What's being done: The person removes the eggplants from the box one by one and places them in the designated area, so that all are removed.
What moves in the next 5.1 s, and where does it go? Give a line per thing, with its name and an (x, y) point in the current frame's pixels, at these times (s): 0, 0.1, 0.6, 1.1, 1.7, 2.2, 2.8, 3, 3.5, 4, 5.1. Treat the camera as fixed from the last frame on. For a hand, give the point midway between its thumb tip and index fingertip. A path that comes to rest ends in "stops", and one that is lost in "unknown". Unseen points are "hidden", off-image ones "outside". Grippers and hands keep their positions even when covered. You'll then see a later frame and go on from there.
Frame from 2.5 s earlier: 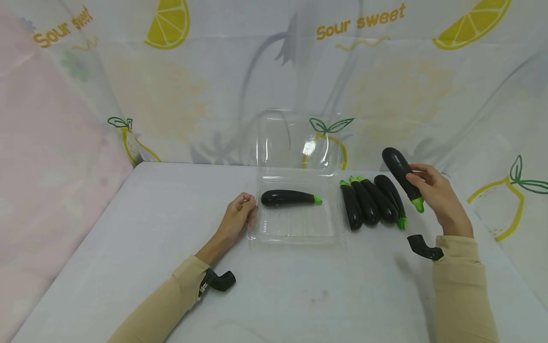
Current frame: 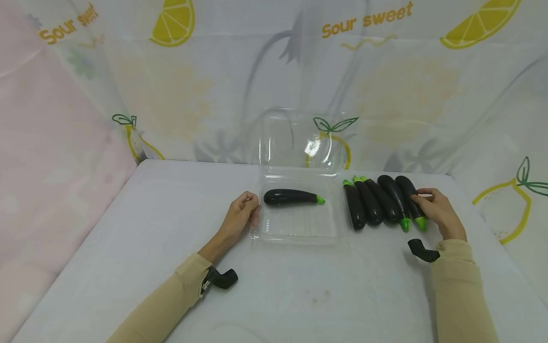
right hand: (414, 192) (414, 192) (413, 192) (414, 192) (417, 187) (399, 174) (347, 184) (339, 186) (332, 189) (323, 192) (294, 199)

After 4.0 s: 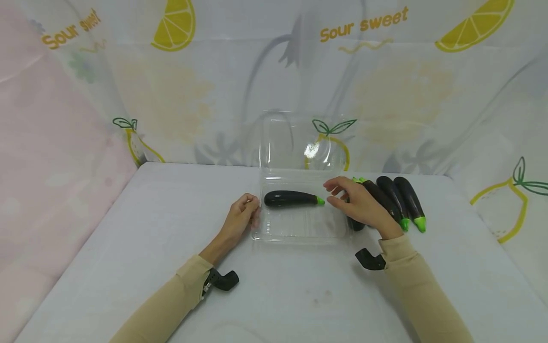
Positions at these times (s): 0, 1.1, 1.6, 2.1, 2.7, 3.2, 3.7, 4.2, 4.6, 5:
dark purple eggplant with green stem: (293, 198) (291, 198) (294, 201) (296, 202) (302, 197) (311, 186) (319, 183) (337, 177) (351, 174) (370, 172)
right hand: (323, 193) (294, 200) (294, 204) (297, 206) (302, 201) (310, 191) (318, 187) (338, 180) (352, 177) (370, 173)

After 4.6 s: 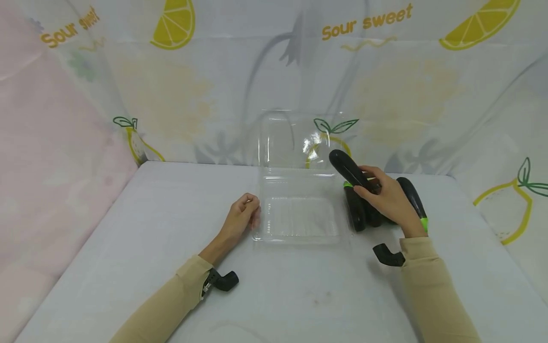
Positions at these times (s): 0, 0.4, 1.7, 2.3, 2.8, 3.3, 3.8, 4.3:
dark purple eggplant with green stem: (353, 174) (372, 172) (406, 174) (426, 181) (430, 186) (429, 190) (427, 195) (424, 200)
right hand: (353, 177) (372, 174) (409, 177) (428, 183) (432, 186) (433, 191) (432, 195) (433, 198)

